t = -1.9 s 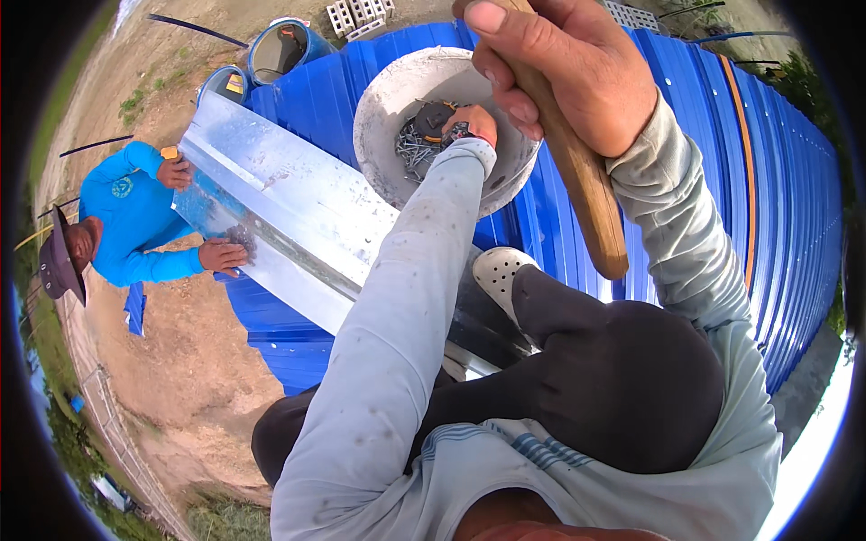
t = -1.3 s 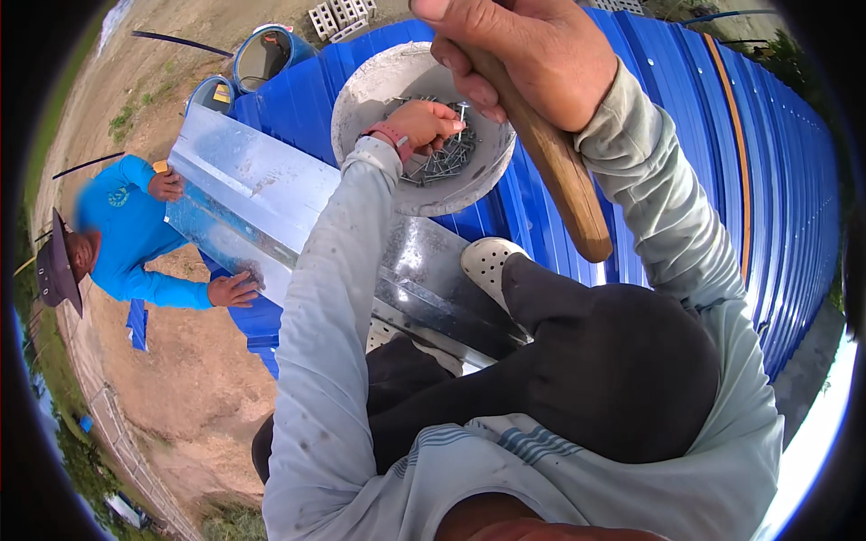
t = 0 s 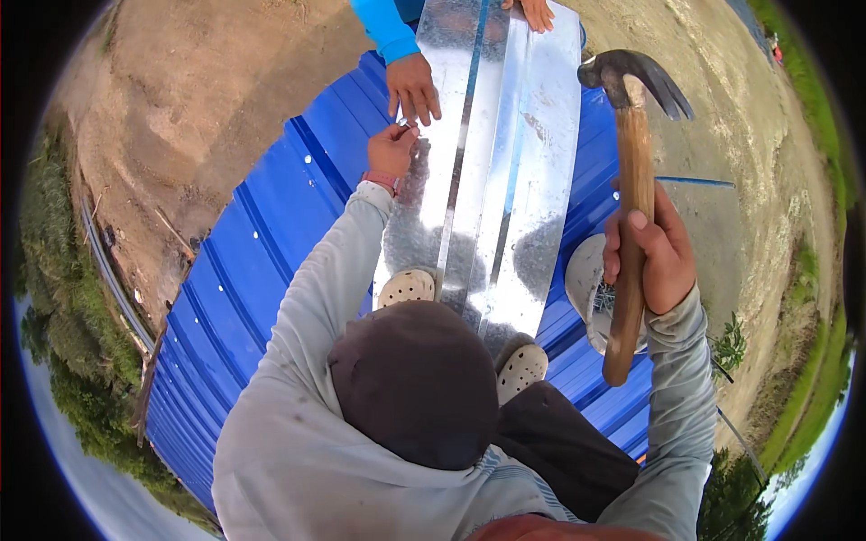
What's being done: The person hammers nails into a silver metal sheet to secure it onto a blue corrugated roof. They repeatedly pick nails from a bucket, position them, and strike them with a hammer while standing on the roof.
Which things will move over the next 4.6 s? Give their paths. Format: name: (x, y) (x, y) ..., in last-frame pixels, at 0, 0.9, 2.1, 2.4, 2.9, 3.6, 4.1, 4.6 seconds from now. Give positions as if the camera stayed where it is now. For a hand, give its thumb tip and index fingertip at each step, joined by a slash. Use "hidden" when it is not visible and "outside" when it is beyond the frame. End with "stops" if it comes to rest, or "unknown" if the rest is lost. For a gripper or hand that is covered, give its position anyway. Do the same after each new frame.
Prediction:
claw hammer with wooden handle: (635, 203) (557, 214) (508, 146) (471, 166) (476, 165) (478, 167) (480, 170) (474, 160)
roofing nail: (403, 126) (429, 121) (429, 123) (431, 125) (434, 127) (440, 126) (441, 134) (441, 134)
left hand: (419, 132)/(419, 132) (435, 127)/(435, 123) (438, 132)/(438, 127) (444, 131)/(443, 128) (445, 137)/(444, 134) (448, 135)/(446, 133) (424, 145)/(424, 136) (421, 147)/(422, 139)
right hand: (620, 218)/(609, 193) (541, 222)/(542, 211) (502, 194)/(511, 164) (473, 186)/(485, 172) (479, 189)/(490, 175) (482, 197)/(491, 176) (481, 196)/(489, 180) (477, 185)/(491, 193)

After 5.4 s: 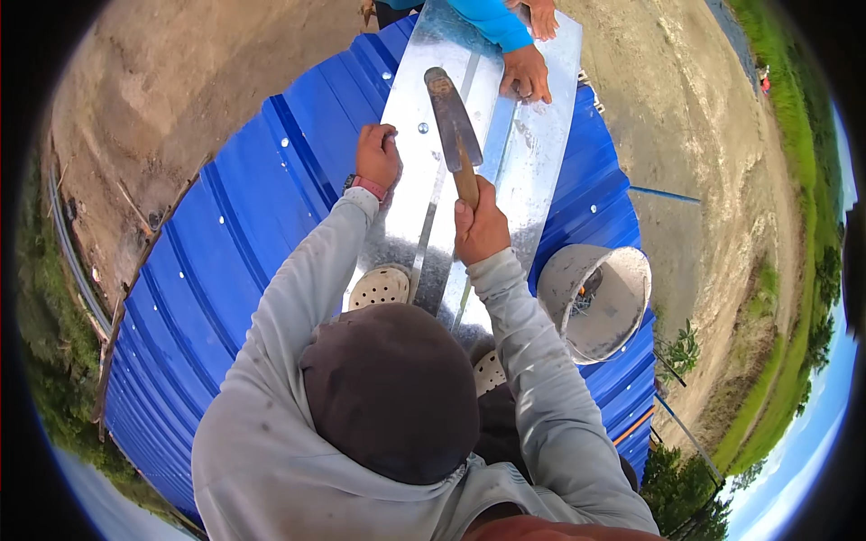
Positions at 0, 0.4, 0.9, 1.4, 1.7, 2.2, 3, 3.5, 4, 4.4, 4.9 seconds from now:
claw hammer with wooden handle: (463, 165) (457, 163) (444, 156) (540, 214) (663, 330) (556, 343) (550, 346) (547, 352) (550, 351) (595, 355) (599, 351)
roofing nail: hidden hidden hidden hidden hidden hidden hidden hidden (560, 272) (472, 141) (482, 120)
left hand: (391, 140)/(394, 134) (388, 138)/(393, 133) (391, 139)/(397, 135) (376, 140)/(381, 133) (416, 125)/(420, 115) (545, 293)/(548, 289) (532, 286)/(527, 281) (556, 293)/(554, 287) (549, 270)/(552, 260) (470, 141)/(470, 143) (487, 131)/(485, 125)
right hand: (464, 201)/(470, 192) (455, 193)/(468, 175) (446, 178)/(459, 177) (555, 245)/(555, 244) (652, 349)/(646, 351) (542, 355)/(552, 362) (539, 347)/(549, 353) (538, 353)/(548, 358) (538, 354)/(546, 358) (606, 344)/(588, 348) (597, 333)/(594, 336)

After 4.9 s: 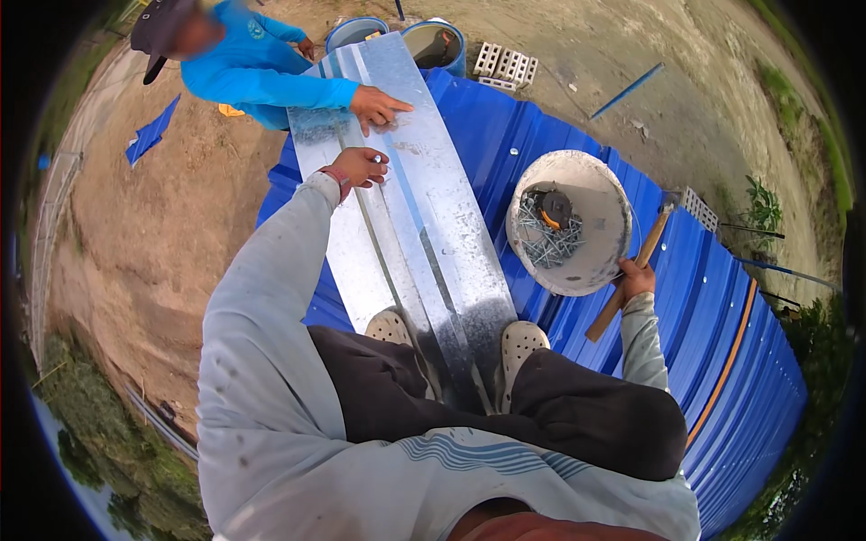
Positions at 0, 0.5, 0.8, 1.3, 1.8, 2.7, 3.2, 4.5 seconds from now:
claw hammer with wooden handle: (636, 268) (683, 271) (656, 275) (476, 262) (464, 261) (456, 258) (452, 259) (437, 133)
roofing nail: (380, 162) (384, 128) (375, 121) (394, 125) (398, 129) (404, 118) (406, 108) hidden
left hand: (388, 167)/(388, 163) (390, 119)/(391, 119) (386, 126)/(382, 116) (399, 130)/(395, 123) (405, 134)/(401, 130) (411, 122)/(408, 116) (415, 111)/(413, 108) (421, 108)/(421, 106)
right hand: (620, 253)/(623, 258) (669, 272)/(669, 282) (639, 311)/(647, 310) (462, 283)/(479, 284) (450, 279)/(474, 269) (445, 277)/(466, 267) (445, 278)/(464, 269) (432, 140)/(447, 139)

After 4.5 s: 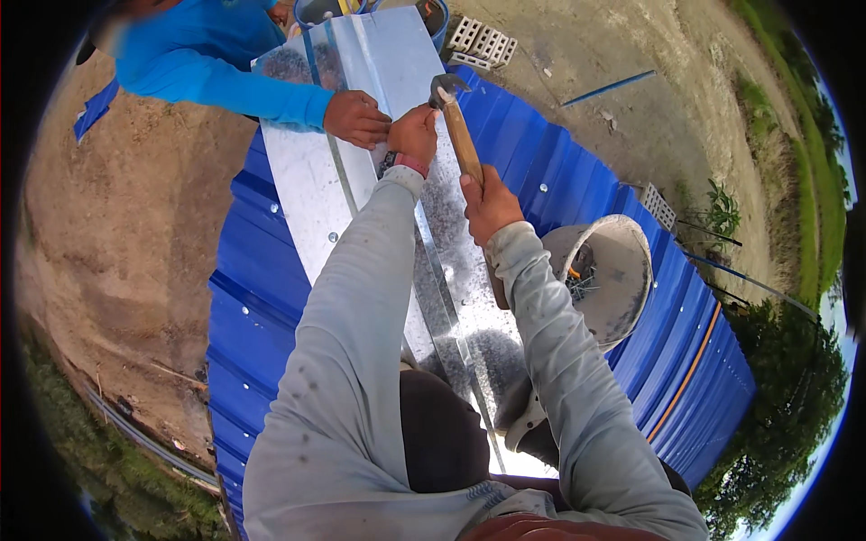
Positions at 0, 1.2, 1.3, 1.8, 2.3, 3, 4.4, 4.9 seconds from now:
claw hammer with wooden handle: (470, 165) (476, 143) (466, 157) (477, 151) (472, 170) (479, 166) (474, 185) (484, 263)
left hand: (434, 112)/(431, 109) (432, 114)/(429, 111) (434, 114)/(432, 112) (433, 116)/(431, 114) (433, 115)/(429, 114) (421, 169)/(416, 149) (426, 192)/(431, 183) (422, 187)/(425, 181)
right hand: (466, 177)/(478, 171) (471, 166)/(483, 157) (464, 168)/(478, 167) (470, 171)/(478, 169) (466, 183)/(478, 175) (468, 187)/(479, 175) (464, 189)/(476, 189) (476, 274)/(483, 269)

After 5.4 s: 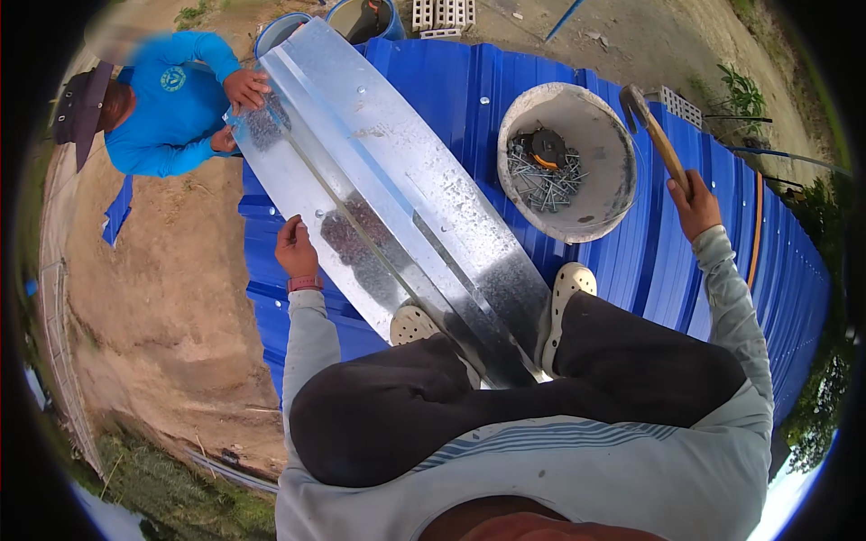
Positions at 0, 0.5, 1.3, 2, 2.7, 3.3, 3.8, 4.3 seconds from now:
claw hammer with wooden handle: (666, 156) (655, 229) (641, 262) stops
handful of roofing nails: hidden hidden hidden hidden hidden (721, 227) (629, 431) (592, 418)
left hand: (300, 222)/(299, 216) (284, 240)/(276, 219) (521, 385)/(519, 352) (525, 418)/(538, 370) (555, 530)/(557, 512) (538, 484)/(532, 483) (554, 475)/(548, 469) (597, 419)/(598, 410)
right hand: (670, 182)/(680, 181) (651, 239)/(664, 240) (566, 184)/(559, 175) (565, 199)/(559, 196) (599, 213)/(603, 205) (726, 241)/(728, 224) (626, 437)/(628, 423) (580, 430)/(584, 416)

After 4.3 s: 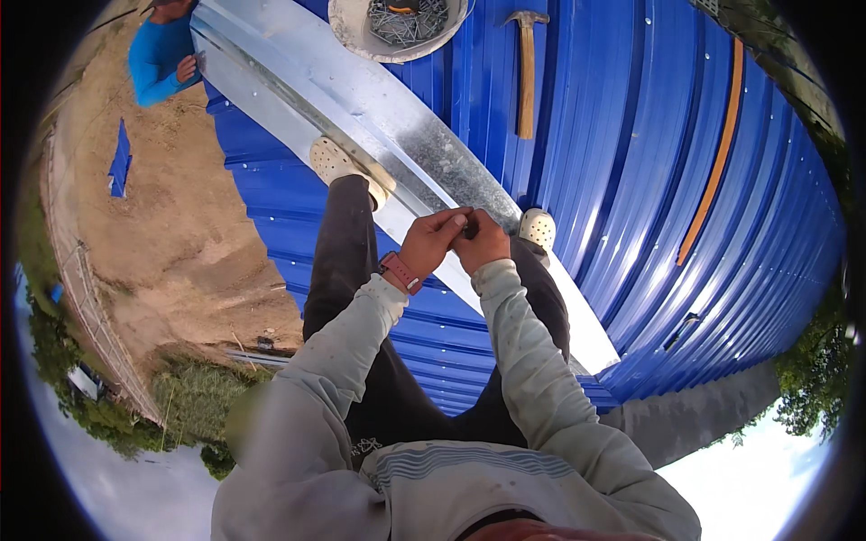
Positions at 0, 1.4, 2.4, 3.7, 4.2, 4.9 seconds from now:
claw hammer with wooden handle: (526, 73) (526, 73) (587, 66) (463, 225) (511, 127) (367, 129)
handful of roofing nails: (467, 222) (502, 270) (291, 322) (306, 338) (332, 337) (362, 365)
left hand: (462, 219)/(473, 214) (486, 273)/(497, 258) (278, 329)/(280, 318) (300, 345)/(301, 334) (331, 340)/(332, 331) (365, 369)/(360, 357)
right hand: (455, 232)/(466, 222) (506, 268)/(507, 259) (560, 70)/(567, 69) (472, 228)/(488, 216) (508, 149)/(527, 146) (368, 150)/(370, 135)

